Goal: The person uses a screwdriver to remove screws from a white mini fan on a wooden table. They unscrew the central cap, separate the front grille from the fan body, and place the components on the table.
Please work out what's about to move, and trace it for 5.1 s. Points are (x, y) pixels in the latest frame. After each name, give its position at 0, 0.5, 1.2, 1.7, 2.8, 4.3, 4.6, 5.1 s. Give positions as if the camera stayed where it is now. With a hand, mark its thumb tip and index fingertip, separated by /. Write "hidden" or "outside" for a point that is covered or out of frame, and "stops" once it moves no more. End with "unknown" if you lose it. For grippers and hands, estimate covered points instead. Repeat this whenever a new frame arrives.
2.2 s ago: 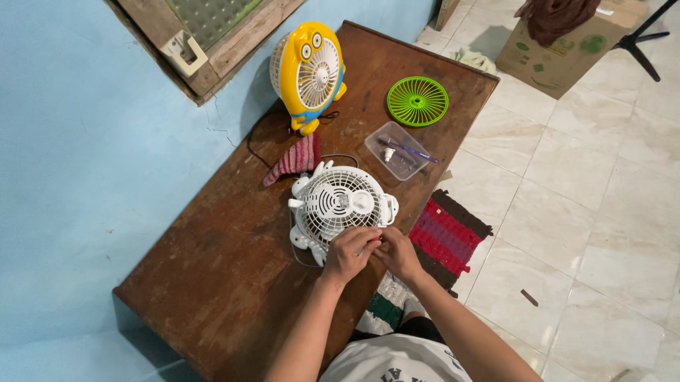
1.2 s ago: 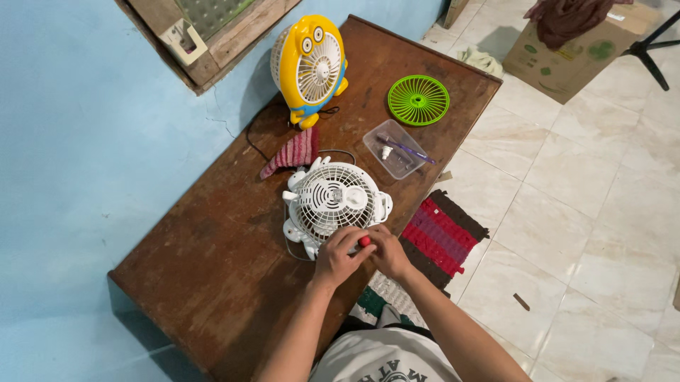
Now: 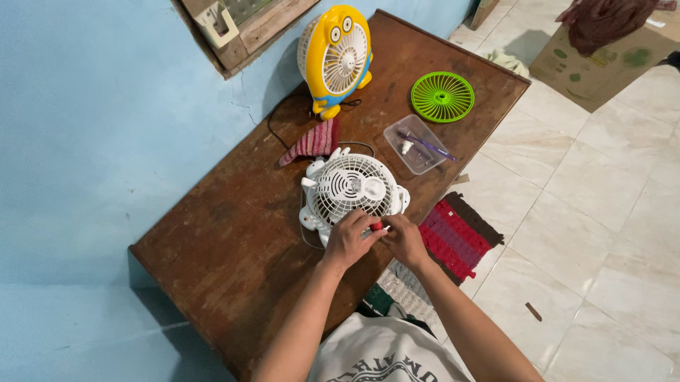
right hand: (380, 237)/(380, 219) (378, 238)/(378, 219) (379, 241)/(372, 230) (379, 242)/(378, 229) (382, 240)/(383, 227) (377, 240)/(374, 220) (379, 240)/(377, 224) (377, 241)/(373, 228)

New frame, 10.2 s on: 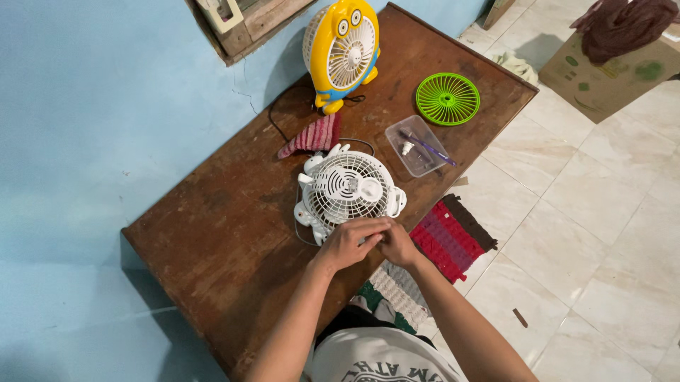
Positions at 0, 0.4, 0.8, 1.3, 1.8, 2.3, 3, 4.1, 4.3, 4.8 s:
red-handled screwdriver: (377, 235) (372, 230) (373, 229) (371, 226) (365, 219) (366, 220) (368, 218) (382, 208) (385, 207) (397, 207)
left hand: (380, 237)/(387, 225) (378, 235)/(381, 220) (378, 237)/(382, 218) (377, 232)/(373, 220) (342, 219)/(345, 218) (351, 241)/(360, 241) (350, 236)/(360, 235) (363, 229)/(371, 225) (365, 232)/(374, 231) (389, 214)/(391, 200)
right hand: (375, 239)/(371, 226) (372, 237)/(370, 223) (374, 237)/(376, 224) (370, 235)/(370, 222) (361, 226)/(371, 218) (374, 228)/(374, 223) (377, 228)/(362, 209) (388, 211)/(382, 199) (397, 218)/(383, 205) (392, 218)/(395, 193)

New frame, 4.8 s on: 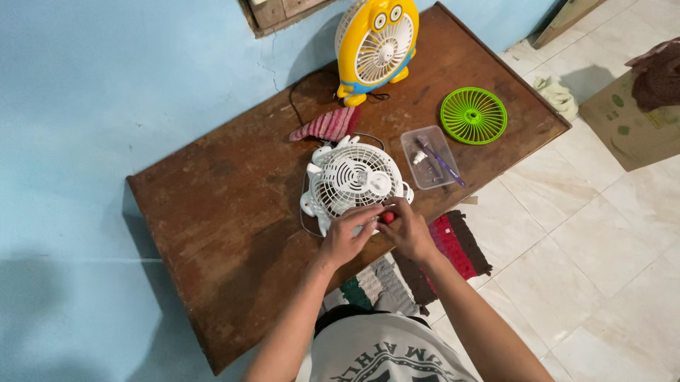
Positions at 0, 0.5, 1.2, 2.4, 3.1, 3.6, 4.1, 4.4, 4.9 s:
red-handled screwdriver: (387, 218) (389, 220) (392, 228) (391, 229) (384, 221) (385, 219) (387, 223) (394, 226) (393, 232)
left hand: (374, 223)/(380, 210) (391, 226)/(388, 216) (390, 232)/(402, 222) (398, 234)/(402, 217) (391, 229)/(386, 218) (393, 227)/(388, 214) (396, 233)/(387, 220) (399, 233)/(403, 219) (393, 233)/(398, 222)
right hand: (379, 227)/(388, 203) (380, 231)/(385, 215) (379, 237)/(379, 222) stops

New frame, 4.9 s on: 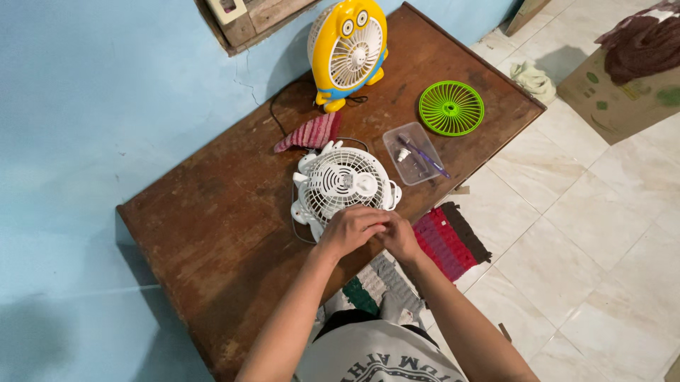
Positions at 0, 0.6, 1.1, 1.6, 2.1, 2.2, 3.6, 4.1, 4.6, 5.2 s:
white mini fan: (344, 190) (344, 190) (344, 191) (331, 189) (329, 189) (329, 187) (330, 192) (336, 193) stops
red-handled screwdriver: (382, 226) (374, 223) (383, 214) (372, 182) (369, 163) (390, 173) (430, 218) (415, 210) (382, 213) (369, 217)
left hand: (382, 227)/(386, 216) (380, 233)/(372, 217) (307, 179)/(308, 164) (297, 195)/(291, 186) (314, 204)/(306, 199) (329, 209)/(327, 200) (386, 232)/(388, 228) (356, 250)/(358, 247) (351, 224)/(356, 212) (375, 222)/(371, 212)
right hand: (374, 232)/(373, 216) (369, 233)/(369, 218) (367, 218)/(373, 204) (357, 189)/(363, 192) (358, 169)/(361, 166) (373, 172)/(378, 172) (415, 218)/(416, 214) (401, 216)/(414, 209) (372, 222)/(379, 208) (366, 228)/(373, 212)

